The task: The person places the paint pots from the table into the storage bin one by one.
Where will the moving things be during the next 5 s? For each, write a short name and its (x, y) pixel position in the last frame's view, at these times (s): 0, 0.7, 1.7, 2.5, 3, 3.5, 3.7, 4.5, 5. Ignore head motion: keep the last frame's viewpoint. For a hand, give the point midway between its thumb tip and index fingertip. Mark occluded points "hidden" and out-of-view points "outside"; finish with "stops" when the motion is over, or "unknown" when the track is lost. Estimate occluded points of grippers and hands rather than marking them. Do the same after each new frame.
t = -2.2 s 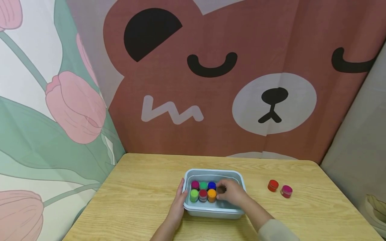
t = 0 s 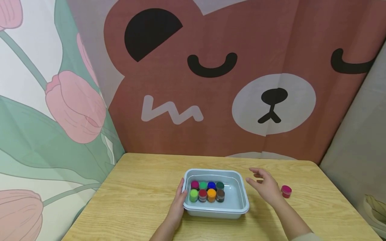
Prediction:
magenta paint pot: (286, 191) (286, 191) (286, 191) (284, 184) (269, 178) (251, 175) (240, 176) (214, 189) (210, 195)
right hand: (250, 174) (282, 178) (288, 187) (286, 182) (270, 175) (250, 172) (238, 174) (212, 188) (207, 196)

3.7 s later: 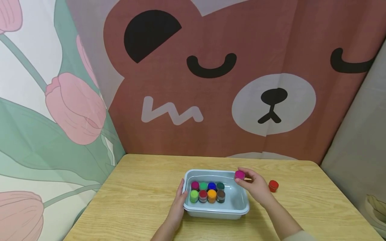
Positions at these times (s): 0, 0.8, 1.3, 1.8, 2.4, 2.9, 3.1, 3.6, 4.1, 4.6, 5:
magenta paint pot: (240, 177) (214, 190) (210, 196) (209, 199) (208, 202) stops
right hand: (239, 174) (212, 189) (207, 197) (206, 201) (207, 202) (217, 187) (228, 181) (255, 172) (272, 177) (275, 180) (275, 182)

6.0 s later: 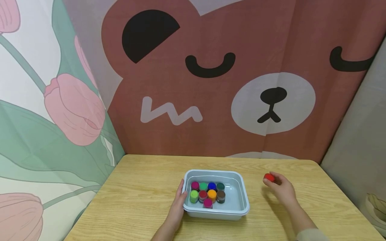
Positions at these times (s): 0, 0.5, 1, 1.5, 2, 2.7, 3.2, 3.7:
red paint pot: (269, 179) (259, 174) (244, 173) (230, 179) (220, 189) (218, 197) (217, 199) (217, 202)
right hand: (269, 176) (259, 171) (243, 170) (228, 177) (218, 188) (214, 199) stops

